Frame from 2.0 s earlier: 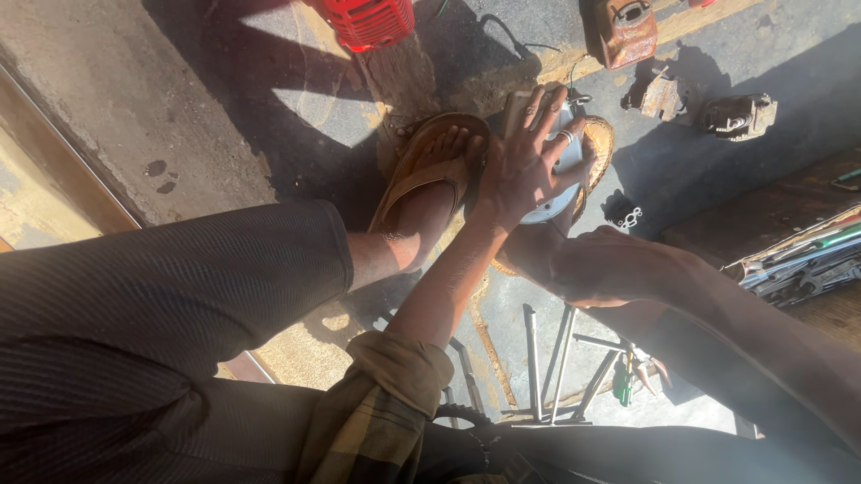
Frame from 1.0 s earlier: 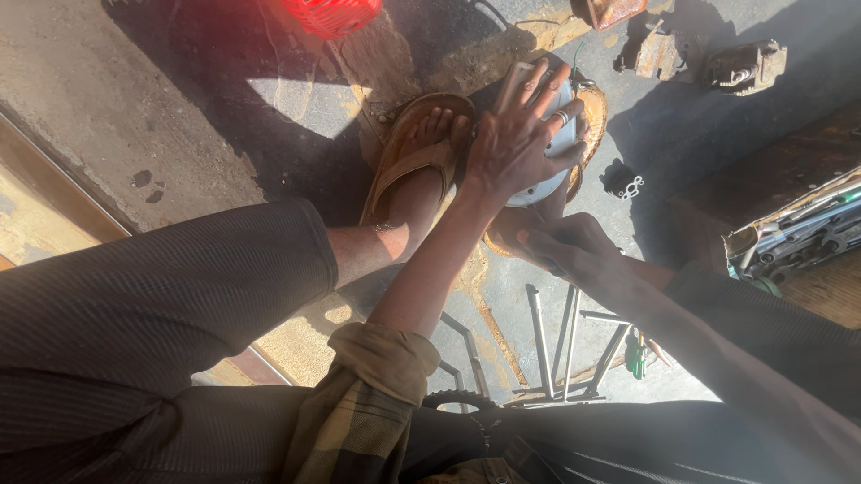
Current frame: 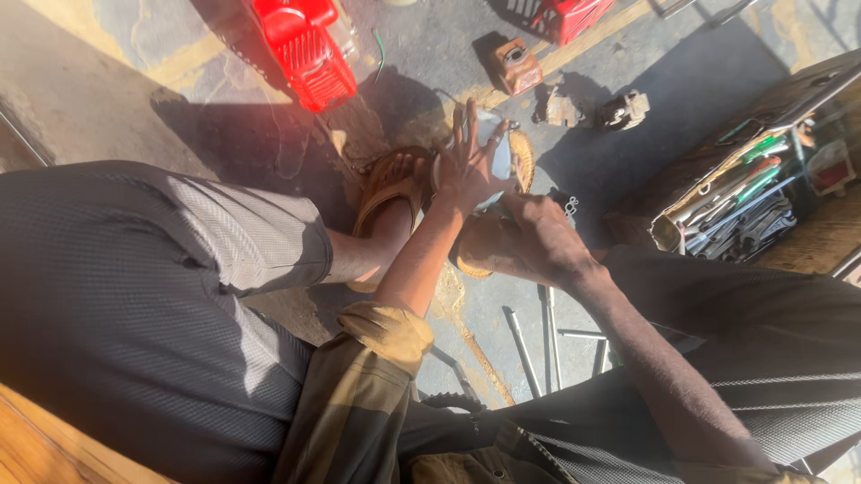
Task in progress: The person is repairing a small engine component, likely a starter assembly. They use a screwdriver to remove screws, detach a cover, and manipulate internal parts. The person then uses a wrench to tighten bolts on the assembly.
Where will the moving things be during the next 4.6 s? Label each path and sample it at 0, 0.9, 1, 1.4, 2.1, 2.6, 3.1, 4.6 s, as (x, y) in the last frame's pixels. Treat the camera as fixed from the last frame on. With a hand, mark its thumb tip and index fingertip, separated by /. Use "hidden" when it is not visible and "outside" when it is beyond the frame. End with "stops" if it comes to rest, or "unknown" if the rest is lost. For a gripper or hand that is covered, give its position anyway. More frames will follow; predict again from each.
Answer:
green T-handle screwdriver: hidden (484, 211) (475, 217) (494, 193) (541, 167) (545, 168) (551, 167) (535, 184)
left hand: (513, 187)/(503, 122) (493, 189)/(520, 141) (495, 191)/(519, 145) (487, 184)/(523, 152) (482, 198)/(498, 191) (490, 200)/(496, 188) (492, 202)/(495, 189) (504, 191)/(501, 185)
right hand: (503, 224)/(499, 208) (484, 226)/(481, 211) (479, 223)/(475, 207) (488, 201)/(486, 180) (546, 178)/(546, 163) (546, 173)/(546, 158) (545, 172)/(546, 158) (544, 193)/(544, 165)

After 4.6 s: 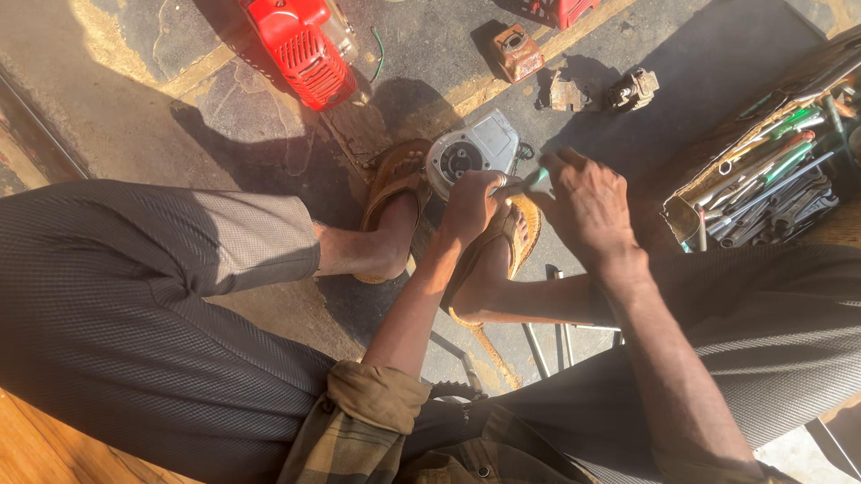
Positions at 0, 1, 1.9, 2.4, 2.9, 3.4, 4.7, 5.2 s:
small silver engine block: (472, 157) (470, 159) (469, 156) (479, 171) (473, 172) (470, 183) (474, 175) (478, 174)
green T-handle screwdriver: (534, 179) (530, 177) (532, 166) (534, 180) (536, 183) (531, 187) (538, 195) (537, 205)
left hand: (509, 189)/(506, 183) (498, 191)/(496, 181) (497, 194)/(499, 186) (502, 204)/(503, 192) (496, 209)/(505, 192) (502, 211)/(500, 198) (510, 209)/(502, 196) (501, 209)/(502, 194)
right hand: (544, 187)/(541, 158) (545, 184)/(537, 161) (536, 188)/(540, 176) (549, 204)/(546, 185) (559, 200)/(554, 175) (551, 193)/(544, 172) (559, 212)/(546, 185) (555, 207)/(540, 184)

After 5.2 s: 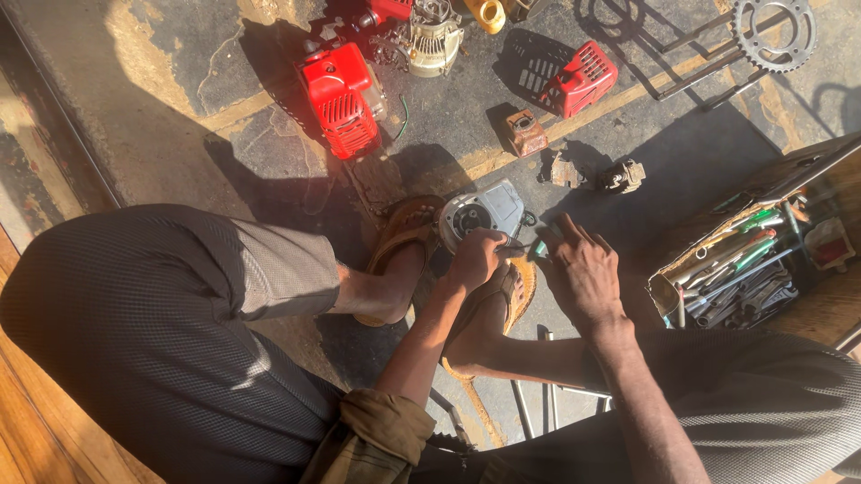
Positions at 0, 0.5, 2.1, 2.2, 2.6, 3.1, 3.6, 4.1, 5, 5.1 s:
small silver engine block: (482, 218) (482, 217) (488, 228) (488, 226) (492, 230) (494, 219) stops
left hand: (500, 252)/(502, 238) (508, 253)/(505, 238) (483, 274)/(503, 210) (498, 271)/(501, 202) (484, 251)/(510, 208) (494, 255)/(505, 210) (494, 255)/(508, 208) (495, 234)/(513, 202) (499, 258)/(514, 201) (499, 259)/(513, 198)
right hand: (553, 252)/(541, 230) (565, 261)/(555, 235) (598, 212)/(544, 211) (549, 260)/(518, 242) (516, 268)/(516, 260) (515, 261)/(494, 260) (502, 257)/(491, 260) (504, 242)/(501, 244) (528, 218)/(520, 216) (570, 207)/(558, 202)

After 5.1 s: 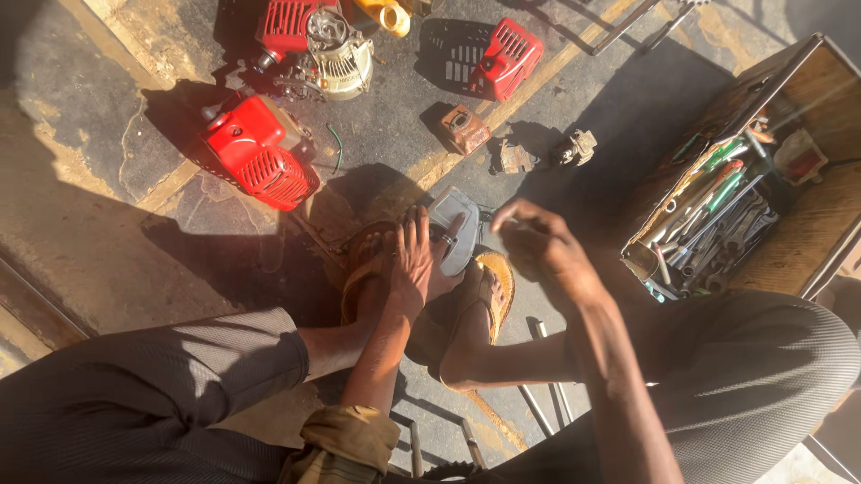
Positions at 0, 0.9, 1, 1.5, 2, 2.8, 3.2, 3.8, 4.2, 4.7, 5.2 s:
small silver engine block: (447, 231) (423, 221) (406, 222) (425, 221) (428, 210) (451, 178) (452, 197) (446, 213) (455, 211) (447, 185) (453, 222)
small metal carburetor: (577, 148) (577, 148) (577, 148) (577, 148) (577, 148) (577, 148) (577, 148) (577, 148) (587, 147) (563, 193) (556, 258)
left hand: (462, 273)/(459, 213) (447, 263)/(413, 197) (432, 252)/(389, 195) (434, 250)/(397, 201) (422, 235)/(404, 182) (453, 192)/(426, 158) (440, 158)/(435, 149) (444, 183)/(431, 164) (442, 229)/(422, 197) (426, 196)/(413, 173) (470, 263)/(464, 236)
right hand: (505, 237)/(492, 233) (640, 383)/(645, 375) (624, 381)/(628, 373) (579, 363)/(586, 354) (518, 281)/(525, 266) (460, 222)/(487, 174) (451, 235)/(473, 207) (567, 195)/(572, 146) (597, 169)/(586, 129) (558, 206)/(562, 174) (551, 274)/(560, 239)

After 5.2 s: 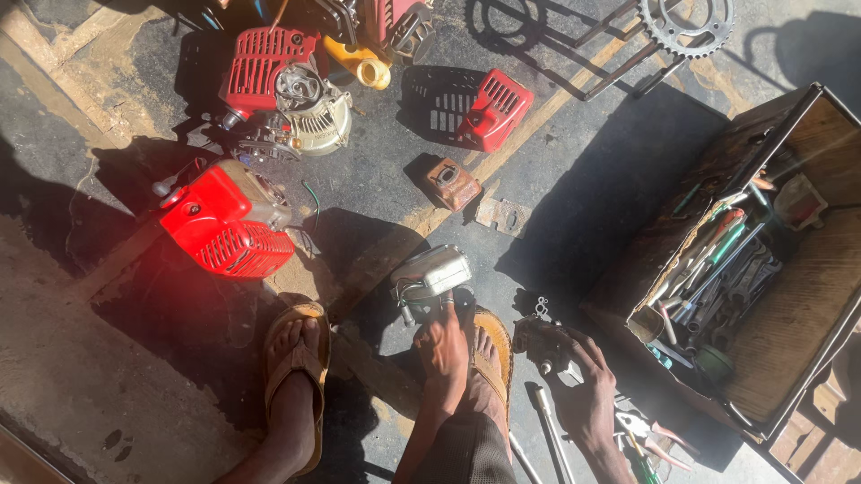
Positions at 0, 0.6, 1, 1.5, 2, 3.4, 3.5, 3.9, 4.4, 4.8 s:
small metal carburetor: (549, 350) (483, 320) (464, 322) (466, 318) (494, 310) (461, 328) (461, 325) (450, 325) (455, 323) (461, 325)
left hand: (452, 329)/(444, 299) (457, 331)/(447, 311) (451, 330)/(446, 312) (457, 328)/(452, 309) (455, 327)/(450, 307) (430, 321)/(425, 307) (428, 324)/(425, 310) (411, 321)/(419, 309) (402, 315)/(415, 308) (399, 308)/(417, 306)
right hand: (544, 367)/(553, 329) (496, 355)/(492, 303) (488, 354)/(474, 302) (479, 341)/(465, 297) (526, 297)/(492, 284) (467, 349)/(474, 301) (465, 353)/(468, 309) (436, 354)/(465, 305) (436, 343)/(460, 306) (444, 343)/(467, 302)

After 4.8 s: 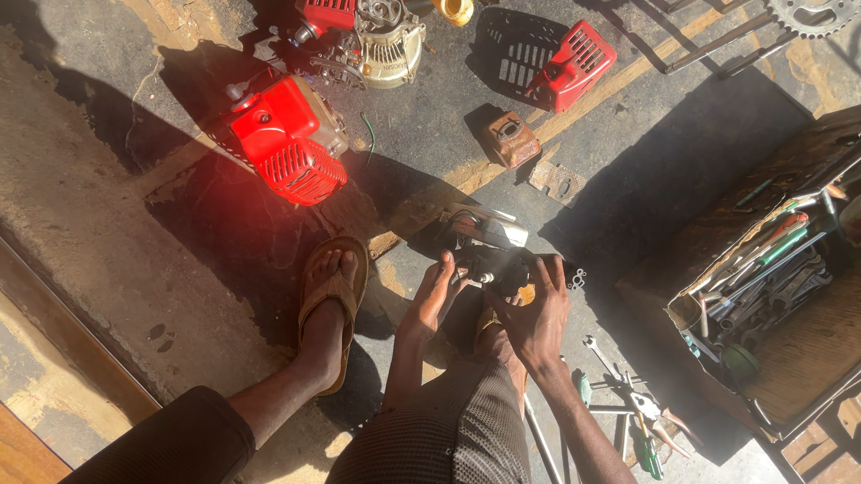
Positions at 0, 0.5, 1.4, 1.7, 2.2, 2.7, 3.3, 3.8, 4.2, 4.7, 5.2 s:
small metal carburetor: (511, 273) (498, 267) (491, 270) (491, 270) (495, 271) (490, 269) (488, 268) (488, 265) (483, 268) stops
left hand: (442, 257)/(457, 260) (443, 260)/(453, 256) (480, 278)/(476, 256) (482, 278)/(479, 258) (488, 281)/(483, 262) (485, 279)/(477, 253) stops
right hand: (488, 292)/(517, 254) (472, 299)/(521, 252) (506, 279)/(501, 266) (509, 279)/(502, 263) (506, 278)/(495, 255) (508, 281)/(510, 259) (499, 280)/(491, 259) (500, 278)/(489, 256) (491, 305)/(498, 264) (481, 296)/(493, 267) (480, 306)/(525, 247)

